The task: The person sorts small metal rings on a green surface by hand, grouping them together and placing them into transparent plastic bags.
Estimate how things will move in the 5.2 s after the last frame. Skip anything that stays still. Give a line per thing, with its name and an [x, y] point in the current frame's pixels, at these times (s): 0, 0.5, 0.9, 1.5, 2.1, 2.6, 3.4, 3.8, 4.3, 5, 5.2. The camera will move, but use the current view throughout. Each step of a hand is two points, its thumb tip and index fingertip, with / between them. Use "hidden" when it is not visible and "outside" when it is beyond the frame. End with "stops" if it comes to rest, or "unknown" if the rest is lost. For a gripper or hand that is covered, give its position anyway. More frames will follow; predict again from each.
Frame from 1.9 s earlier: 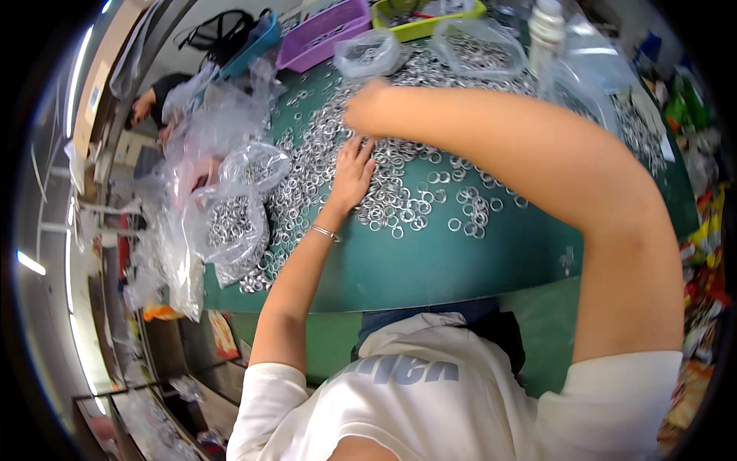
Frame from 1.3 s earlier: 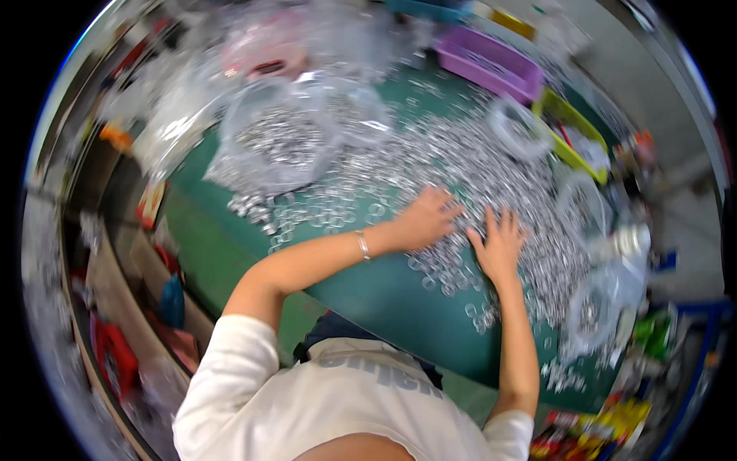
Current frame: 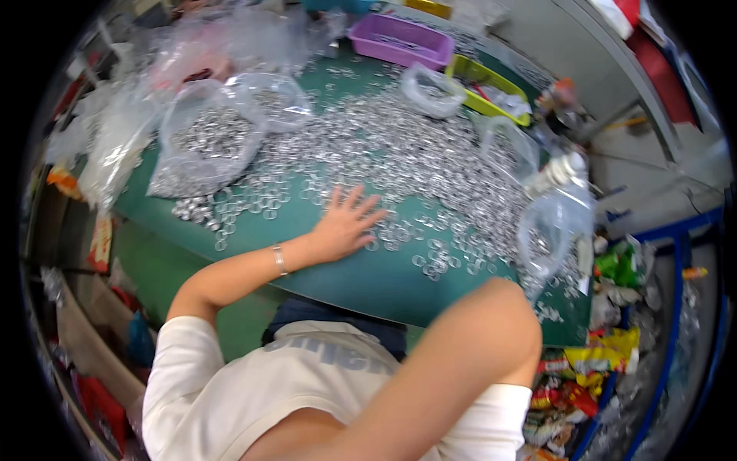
pile of small silver rings: [409, 161] [384, 150] [388, 153] [394, 150] [377, 152] stops
small bunch of silver rings: hidden hidden hidden hidden hidden hidden [355, 256] [339, 247] [333, 256] [344, 270] [344, 270]
left hand: [368, 236]/[380, 211] [346, 213]/[354, 193] [327, 193]/[332, 171] [325, 274]/[341, 266] [188, 432]/[216, 436] [252, 323]/[279, 304] [318, 248]/[331, 232] [325, 260]/[337, 243] [332, 263]/[336, 241] [322, 250]/[327, 229] [323, 245]/[326, 226]

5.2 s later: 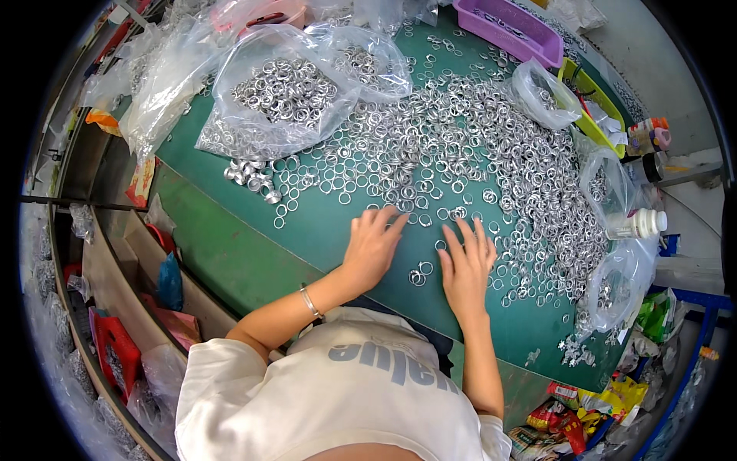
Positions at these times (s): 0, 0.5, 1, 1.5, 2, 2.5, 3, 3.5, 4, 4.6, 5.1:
left hand: [396, 239]/[405, 220] [382, 227]/[390, 207] [402, 230]/[421, 210] [396, 239]/[414, 218] [392, 244]/[405, 225] [398, 242]/[402, 233] [383, 226]/[404, 200] [396, 230]/[418, 208] [400, 215]/[405, 199] [356, 204]/[380, 185] [391, 227]/[403, 208]
right hand: [439, 255]/[445, 232] [427, 259]/[428, 236] [439, 230]/[449, 209] [463, 251]/[471, 230] [473, 238]/[484, 219] [454, 236]/[462, 213] [436, 228]/[439, 208] [438, 241]/[442, 219] [432, 224]/[438, 203] [411, 254]/[410, 237] [458, 224]/[467, 206]

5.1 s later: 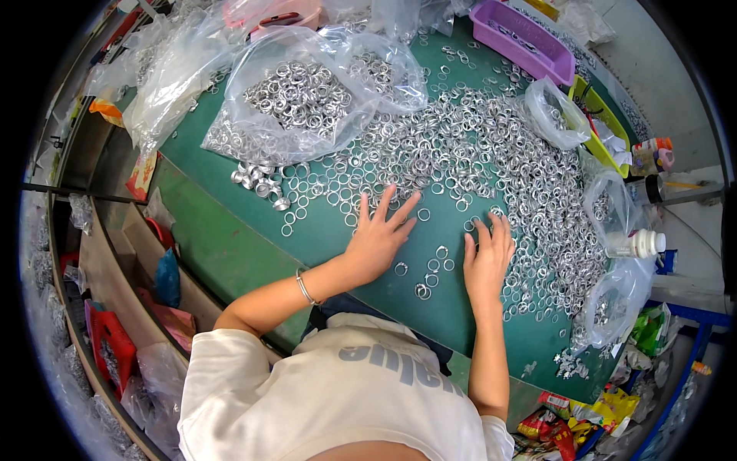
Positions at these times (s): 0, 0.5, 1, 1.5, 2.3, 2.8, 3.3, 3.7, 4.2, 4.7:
left hand: [399, 239]/[411, 220] [377, 240]/[403, 218] [398, 281]/[412, 265] [416, 249]/[428, 239] [414, 266]/[426, 252] [391, 253]/[398, 236] [388, 249]/[391, 220] [371, 240]/[381, 221] [398, 288]/[405, 282] [407, 257]/[424, 242]
right hand: [464, 238]/[474, 222] [436, 242]/[435, 219] [451, 260]/[449, 243] [458, 272]/[459, 260] [439, 283]/[441, 273] [411, 255]/[417, 244] [408, 262]/[410, 245] [416, 246]/[409, 222] [462, 266]/[460, 245] [452, 280]/[449, 262]

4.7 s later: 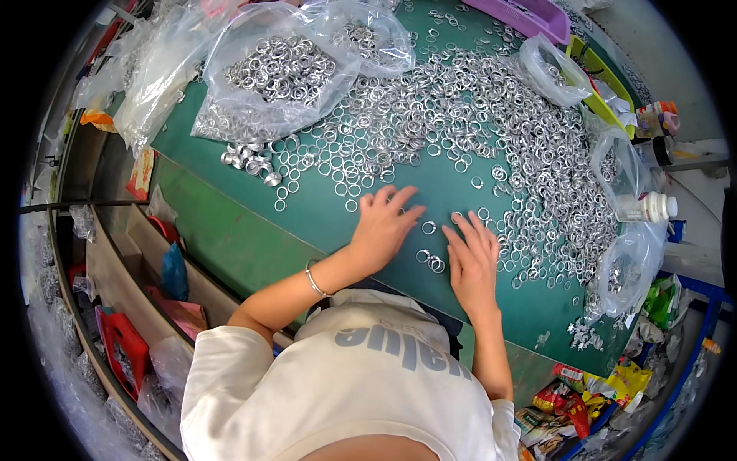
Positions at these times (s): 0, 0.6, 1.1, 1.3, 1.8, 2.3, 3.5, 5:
left hand: [408, 225]/[424, 208] [407, 280]/[444, 262] [412, 286]/[438, 279] [413, 283]/[436, 275] [420, 248]/[445, 243] [408, 218]/[432, 201] [424, 192]/[434, 167] [425, 240]/[446, 229]
right hand: [456, 246]/[451, 227] [458, 273]/[457, 255] [462, 249]/[498, 232] [422, 206]/[442, 180] [504, 247]/[515, 234] [482, 182]/[509, 162] [446, 205]/[448, 185] [472, 255]/[463, 239]

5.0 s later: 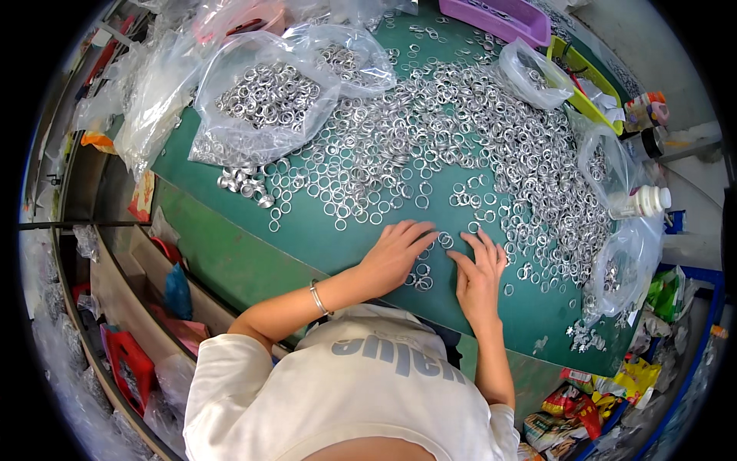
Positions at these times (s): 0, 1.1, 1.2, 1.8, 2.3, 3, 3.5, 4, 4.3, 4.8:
left hand: [416, 254]/[435, 242] [382, 238]/[396, 221] [369, 233]/[380, 213] [387, 226]/[403, 206] [390, 227]/[410, 200] [400, 256]/[426, 241] [391, 231]/[408, 212] [419, 237]/[449, 214] [420, 241]/[452, 218] [415, 253]/[443, 240]
right hand: [463, 266]/[453, 251] [444, 220]/[435, 200] [440, 227]/[430, 206] [473, 221]/[477, 210] [430, 240]/[440, 206] [437, 216]/[443, 191] [460, 222]/[461, 203] [466, 236]/[466, 217] stops

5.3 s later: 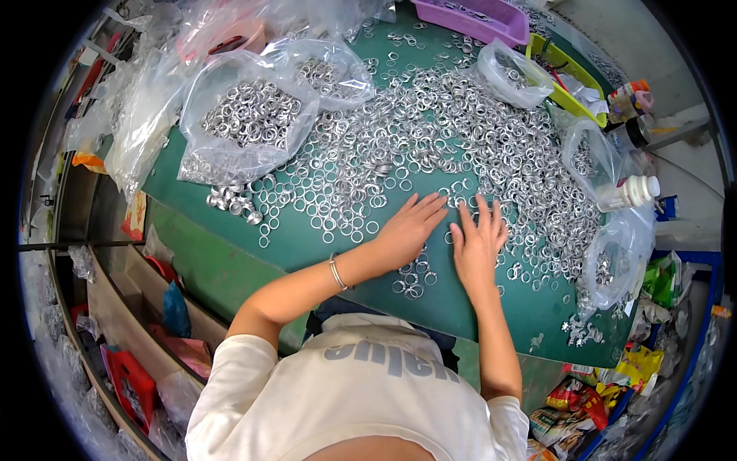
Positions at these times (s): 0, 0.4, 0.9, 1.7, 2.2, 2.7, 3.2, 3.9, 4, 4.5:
left hand: [421, 229]/[446, 211] [414, 237]/[435, 222] [415, 233]/[432, 216] [408, 253]/[429, 243] [409, 247]/[438, 234] [418, 249]/[439, 232] [410, 243]/[426, 221] [425, 264]/[440, 250] [421, 268]/[437, 255] [422, 262]/[436, 248]
right hand: [454, 227]/[460, 211] [445, 236]/[449, 219] [439, 244]/[443, 228] [436, 235]/[446, 209] [459, 241]/[461, 219] [463, 224]/[474, 205] [427, 244]/[431, 222] [451, 264]/[451, 242] [468, 260]/[470, 240] [454, 256]/[469, 234]

